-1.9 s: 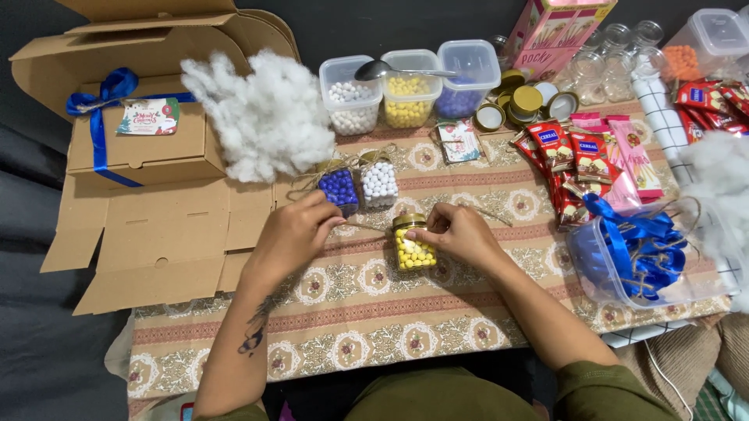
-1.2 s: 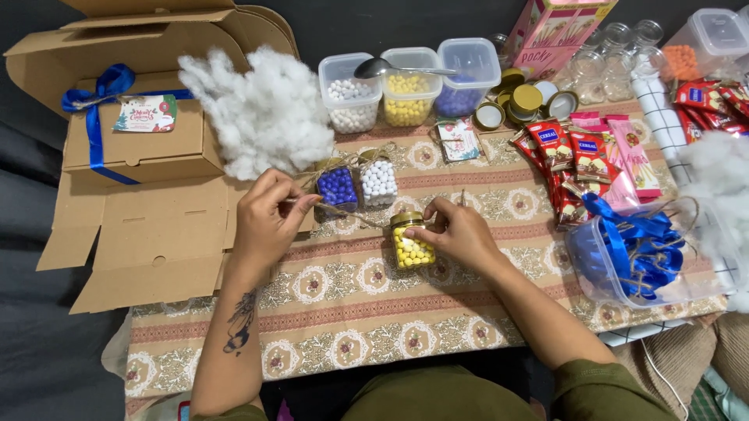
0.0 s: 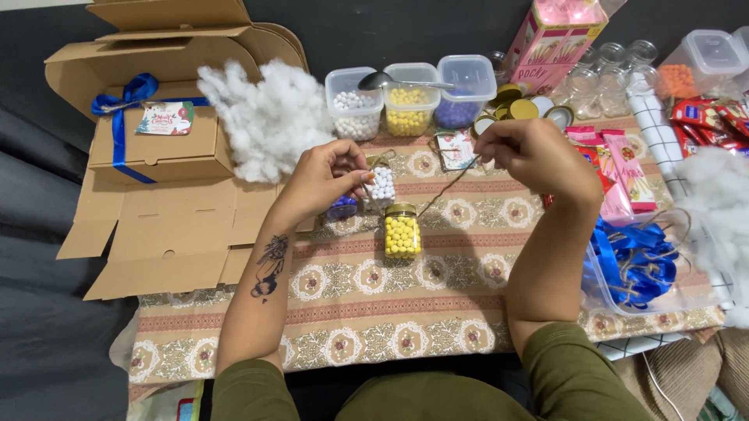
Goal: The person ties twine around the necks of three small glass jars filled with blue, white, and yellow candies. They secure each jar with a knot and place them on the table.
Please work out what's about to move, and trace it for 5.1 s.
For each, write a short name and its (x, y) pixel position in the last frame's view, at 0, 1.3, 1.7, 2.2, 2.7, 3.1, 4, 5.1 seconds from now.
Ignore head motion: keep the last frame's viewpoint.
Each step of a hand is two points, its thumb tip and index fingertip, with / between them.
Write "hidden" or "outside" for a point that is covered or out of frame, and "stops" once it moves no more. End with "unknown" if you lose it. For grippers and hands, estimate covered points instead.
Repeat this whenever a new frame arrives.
piece of brown twine: (404, 214) (409, 203) (405, 198) (406, 197) (405, 194) (406, 192) (398, 209) (393, 216)
left hand: (369, 177)/(367, 169) (410, 177)/(415, 159) (412, 171)/(413, 165) (406, 163)/(403, 157) (400, 179)/(400, 174) (398, 157)/(401, 168) (315, 223)/(329, 220) (378, 224)/(380, 224)
right hand: (486, 156)/(478, 155) (420, 156)/(416, 154) (406, 163)/(402, 151) (424, 158)/(416, 157) (412, 173)/(411, 175) (403, 156)/(391, 156) (478, 204)/(482, 205) (396, 235)/(396, 198)

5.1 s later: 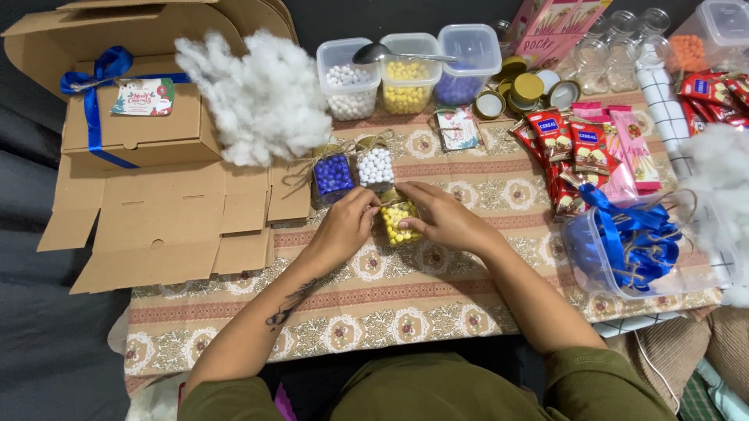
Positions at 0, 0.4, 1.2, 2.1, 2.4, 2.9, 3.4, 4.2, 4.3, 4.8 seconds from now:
glass jar of yellow candies: (400, 220) (398, 219) (402, 219) (404, 223) (403, 222) (404, 223) (403, 223) (398, 234) (395, 237) (383, 245)
piece of brown twine: (391, 203) (389, 204) (396, 203) (396, 204) (396, 203) (396, 205) (394, 206) (393, 212) (393, 214) (401, 215)
left hand: (375, 213)/(377, 212) (372, 212)/(374, 206) (380, 207)/(379, 210) (378, 214)/(379, 216) (377, 216)/(378, 216) (377, 213)/(380, 212) (368, 225)/(366, 232) (383, 206)/(390, 213) stops
right hand: (395, 225)/(395, 186) (401, 226)/(402, 189) (413, 196)/(415, 196) (416, 197)/(415, 197) (413, 201)/(414, 198) (415, 196)/(415, 197) (411, 211)/(416, 203) (400, 219)/(405, 210) (400, 220)/(403, 213) (405, 222)/(409, 227)

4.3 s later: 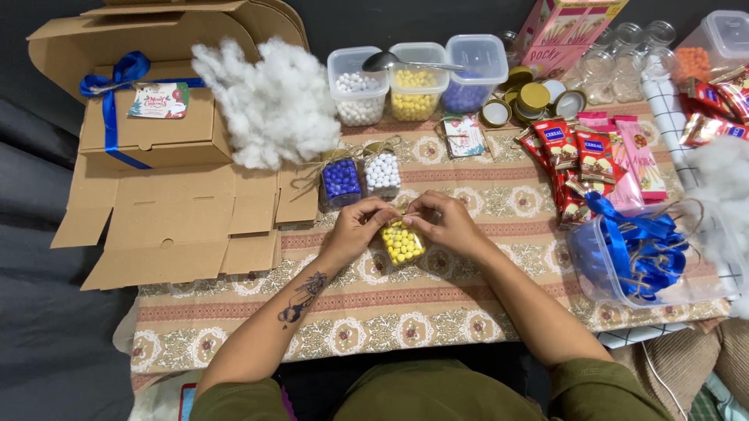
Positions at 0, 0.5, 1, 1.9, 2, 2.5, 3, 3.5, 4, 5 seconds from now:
glass jar of yellow candies: (401, 240) (389, 247) (389, 249) (390, 251) (390, 251) (390, 253) (390, 253) (388, 255) (391, 250) (393, 239)
left hand: (393, 212)/(397, 218) (394, 222)/(400, 217) (394, 224)/(402, 218) (396, 229)/(402, 222) (396, 229)/(400, 224) (401, 227)/(402, 229) (399, 222)/(403, 228) (394, 218)/(396, 217) (392, 225)/(389, 217) (392, 215)/(397, 215)
right hand: (406, 225)/(409, 217) (411, 226)/(415, 231) (405, 225)/(397, 223) (398, 225)/(399, 217) (398, 226)/(398, 216) (399, 219)/(400, 219) (395, 225)/(398, 218) (396, 220)/(403, 221) (394, 230)/(400, 228) (406, 205)/(395, 199)

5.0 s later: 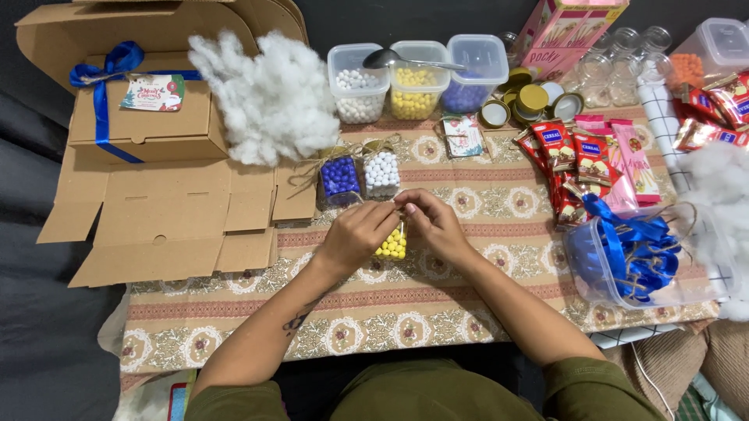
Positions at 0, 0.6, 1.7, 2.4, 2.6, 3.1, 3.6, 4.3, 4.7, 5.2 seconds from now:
glass jar of yellow candies: (392, 239) (389, 238) (417, 241) (419, 237) (421, 235) (417, 239) (410, 238) stops
left hand: (391, 215)/(397, 215) (384, 219)/(387, 223) (397, 235)/(399, 238) (393, 232)/(388, 239) (395, 231)/(393, 230) (402, 229)/(401, 223) (401, 222)/(405, 216) (393, 226)/(386, 224) stops
right hand: (406, 205)/(395, 198) (407, 213)/(406, 213) (419, 201)/(416, 199) (432, 197)/(427, 198) (431, 197)/(429, 194) (419, 207)/(410, 202) (414, 202)/(409, 192) (422, 204)/(419, 204) (423, 202)/(422, 203) (416, 204)/(416, 200)

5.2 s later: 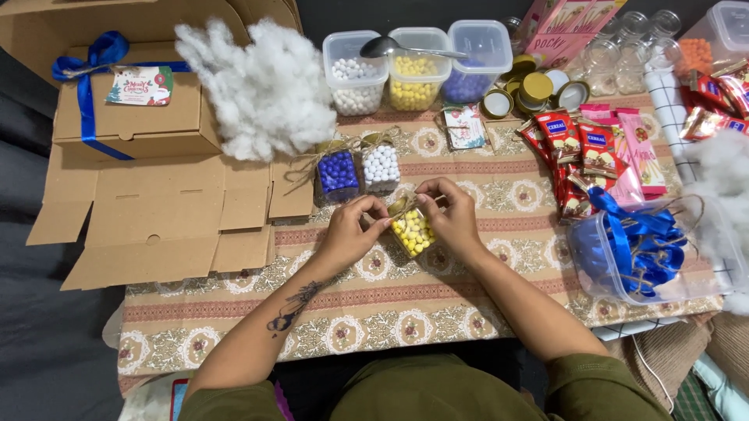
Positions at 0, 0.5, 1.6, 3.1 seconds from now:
glass jar of yellow candies: (411, 229) (412, 229) (417, 222) (425, 162)
piece of brown twine: (404, 209) (403, 210) (409, 204) (420, 141)
left hand: (389, 227)/(387, 223) (389, 225)/(385, 223) (400, 255)/(388, 219) (354, 184)/(349, 166)
right hand: (416, 199)/(415, 194) (420, 199)/(418, 196) (430, 256)/(405, 188) (426, 189)/(444, 153)

